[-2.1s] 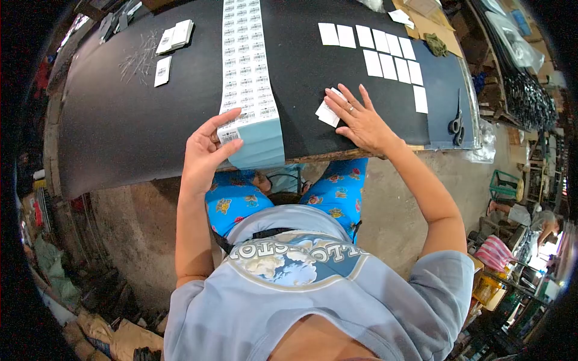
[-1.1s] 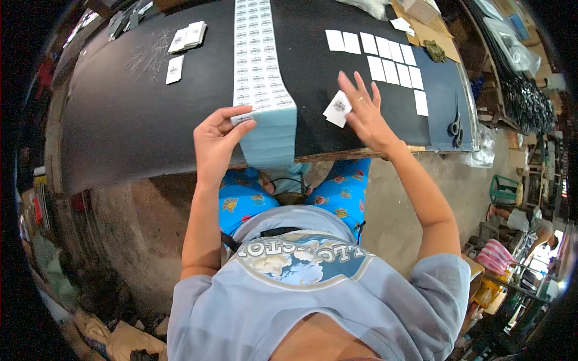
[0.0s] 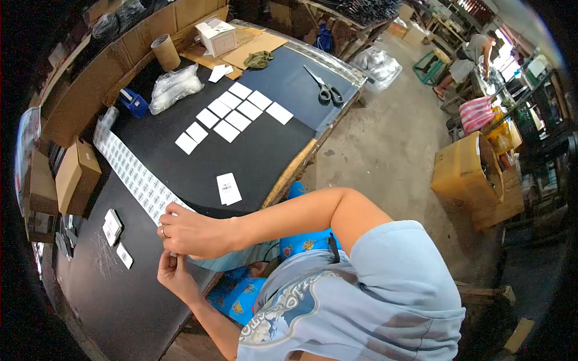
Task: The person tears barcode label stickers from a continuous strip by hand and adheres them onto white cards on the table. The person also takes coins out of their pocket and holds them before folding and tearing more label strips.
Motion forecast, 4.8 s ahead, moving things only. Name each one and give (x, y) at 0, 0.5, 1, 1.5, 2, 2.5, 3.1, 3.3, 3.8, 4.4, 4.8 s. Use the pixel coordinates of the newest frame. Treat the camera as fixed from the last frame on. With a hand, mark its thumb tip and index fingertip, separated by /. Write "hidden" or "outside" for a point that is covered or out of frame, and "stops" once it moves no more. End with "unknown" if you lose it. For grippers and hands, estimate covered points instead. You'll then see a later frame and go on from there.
long barcode label strip: (144, 185) (145, 184) (145, 185) (140, 199) (136, 233) (149, 220) (162, 210) (161, 208) (162, 206) (164, 211) (167, 218)
white card: (279, 113) (279, 113) (279, 113) (279, 113) (279, 113) (279, 113) (279, 113) (279, 113) (279, 113) (273, 118) (225, 184)
barcode sticker: hidden hidden hidden hidden (173, 261) (193, 243) (281, 111) (281, 112) (279, 112) (273, 118) (225, 184)
left hand: (179, 248)/(174, 244) (177, 249)/(171, 244) (178, 252)/(174, 245) (178, 251)/(172, 241) (146, 271)/(162, 241) (155, 260)/(170, 250) (188, 264)/(190, 260) stops
right hand: (183, 250)/(178, 245) (185, 251)/(179, 247) (185, 254)/(179, 252) (185, 254)/(176, 251) (188, 255)/(176, 260) (207, 228)/(199, 233) (280, 109)/(277, 106) (279, 110)/(277, 108) (278, 110)/(275, 108) (270, 116)/(269, 113) (224, 180)/(223, 176)

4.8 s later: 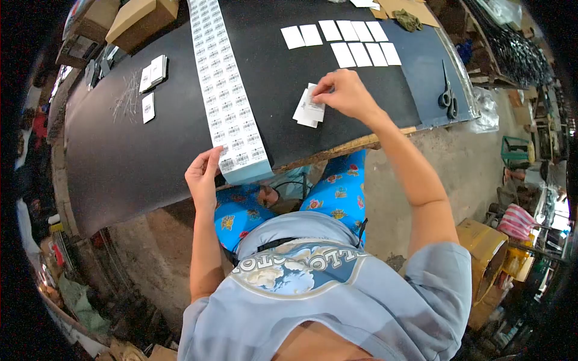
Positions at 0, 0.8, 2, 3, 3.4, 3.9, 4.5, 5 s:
long barcode label strip: (225, 95) (221, 76) (229, 117) (227, 116) (231, 94) (218, 115) (220, 143) (208, 122)
left hand: (216, 152)/(220, 149) (221, 157)/(221, 147) (222, 156)/(222, 148) (230, 165)/(226, 149) (221, 162)/(218, 144) (225, 175)/(209, 143) (230, 178)/(225, 159) (225, 165)/(225, 156)
right hand: (316, 99)/(316, 94) (309, 102)/(311, 99) (317, 129)/(301, 102) (314, 131)/(298, 111) (269, 153)/(266, 112) (244, 172)/(234, 143) (254, 168)/(248, 158) (245, 160)/(241, 154)

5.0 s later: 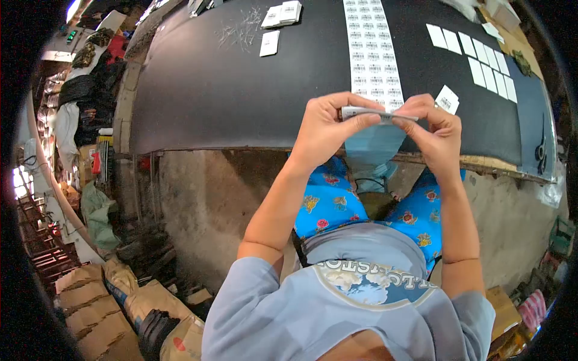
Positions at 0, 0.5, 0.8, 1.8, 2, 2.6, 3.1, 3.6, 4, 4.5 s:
long barcode label strip: (374, 68) (386, 66) (389, 69) (386, 67) (386, 63) (377, 66) (379, 62) (375, 57) (373, 55) (379, 55)
barcode sticker: hidden hidden (414, 114) (404, 119) (404, 116) (413, 113) (415, 113) (418, 106) (424, 119) (490, 73)
barcode sticker: hidden hidden (388, 111) (380, 111) (380, 110) hidden hidden (396, 103) (390, 97) hidden
left hand: (376, 120)/(378, 110) (381, 111)/(382, 99) (391, 120)/(390, 98) (388, 124)/(386, 99) (389, 120)/(385, 91) (401, 121)/(399, 102) (401, 111)/(400, 95) (403, 123)/(399, 88) (399, 117)/(393, 86) (374, 143)/(371, 128)
right hand: (397, 125)/(398, 116) (401, 117)/(403, 114) (404, 120)/(404, 114) (408, 122)/(410, 121) (409, 122)/(410, 113) (425, 119)/(420, 111) (429, 119)/(427, 113) (435, 117)/(428, 107) (440, 134)/(433, 125) (490, 68)/(488, 65)

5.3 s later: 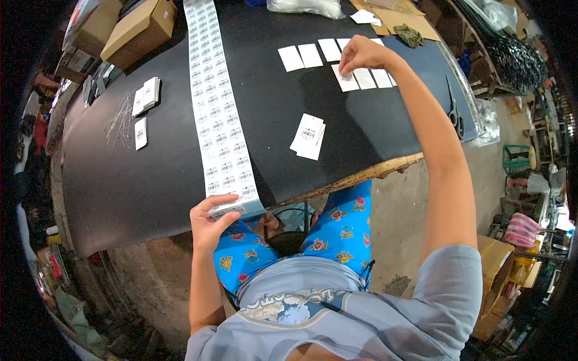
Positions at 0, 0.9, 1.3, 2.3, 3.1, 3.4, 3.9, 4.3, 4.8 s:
long barcode label strip: (219, 117) (193, 123) (205, 139) (212, 139) (215, 136) (213, 134) (177, 117) (178, 118) (212, 144)
white card: (345, 78) (312, 136) (310, 128) (301, 137) (290, 148) stops
barcode sticker: (346, 77) (309, 138) (309, 128) (304, 135) hidden hidden hidden hidden (294, 143)
barcode sticker: hidden hidden hidden (235, 208) (236, 207) hidden hidden hidden (233, 195)
left hand: (238, 213)/(233, 198) (237, 209)/(235, 194) (238, 206)/(232, 187) (239, 205)/(234, 187) (238, 204)/(234, 187) (240, 208)/(234, 188) (230, 204)/(224, 189) (233, 216)/(228, 189) (235, 207)/(226, 179)
right hand: (346, 74)/(343, 70) (316, 128)/(316, 119) (314, 117)/(316, 110) (310, 128)/(308, 111) (313, 162)/(295, 133) (314, 161)/(295, 134) (309, 161)/(297, 127) (305, 164)/(296, 129) (288, 285)/(260, 286)

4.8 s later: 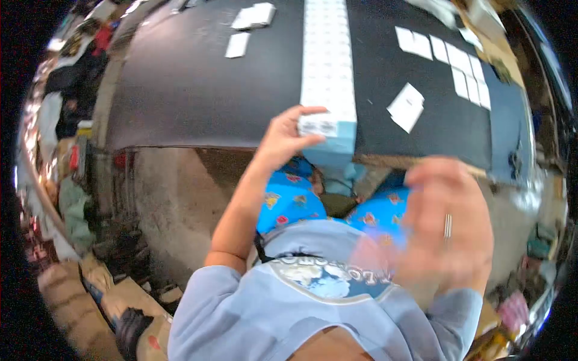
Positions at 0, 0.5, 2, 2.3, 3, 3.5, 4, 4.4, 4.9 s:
long barcode label strip: (328, 72) (327, 84) (329, 64) (329, 61) (331, 63) (328, 61) (326, 60) (326, 59) (335, 51)
barcode sticker: (327, 128) (326, 129) hidden hidden hidden (349, 113) (354, 110) (353, 114) (421, 46)
left hand: (324, 140)/(325, 111) (325, 136)/(326, 112) (330, 106)/(331, 99) (329, 105)/(329, 100) (343, 110)/(342, 100) (342, 103)/(347, 97) (347, 116)/(349, 91) (345, 120)/(344, 86) (333, 148)/(335, 116)
right hand: (396, 213)/(382, 197) (336, 354)/(329, 340) (342, 112)/(345, 104) (343, 112)/(345, 105) (359, 111)/(356, 103) (369, 113)/(359, 102) (374, 118)/(363, 103) (374, 126)/(362, 116) (425, 48)/(421, 42)

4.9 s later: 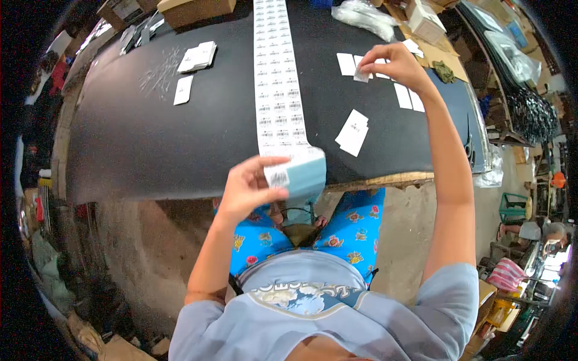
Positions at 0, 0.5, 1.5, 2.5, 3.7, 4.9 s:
long barcode label strip: (277, 95) (281, 94) (283, 102) (285, 106) (283, 107) (279, 109)
white card: (346, 64) (346, 64) (354, 109) (355, 137) stops
barcode sticker: (361, 75) (349, 63) (355, 110) (354, 135) (354, 135) hidden
left hand: (287, 191)/(284, 159) (286, 199)/(282, 173) (285, 195)/(283, 172) (283, 195)/(281, 171) (280, 187)/(276, 156) (281, 154)/(282, 148)
right hand: (365, 74)/(361, 68) (349, 61)/(347, 59) (355, 108)/(354, 104) (355, 139)/(346, 114) (353, 154)/(348, 121) (296, 156)/(298, 149)

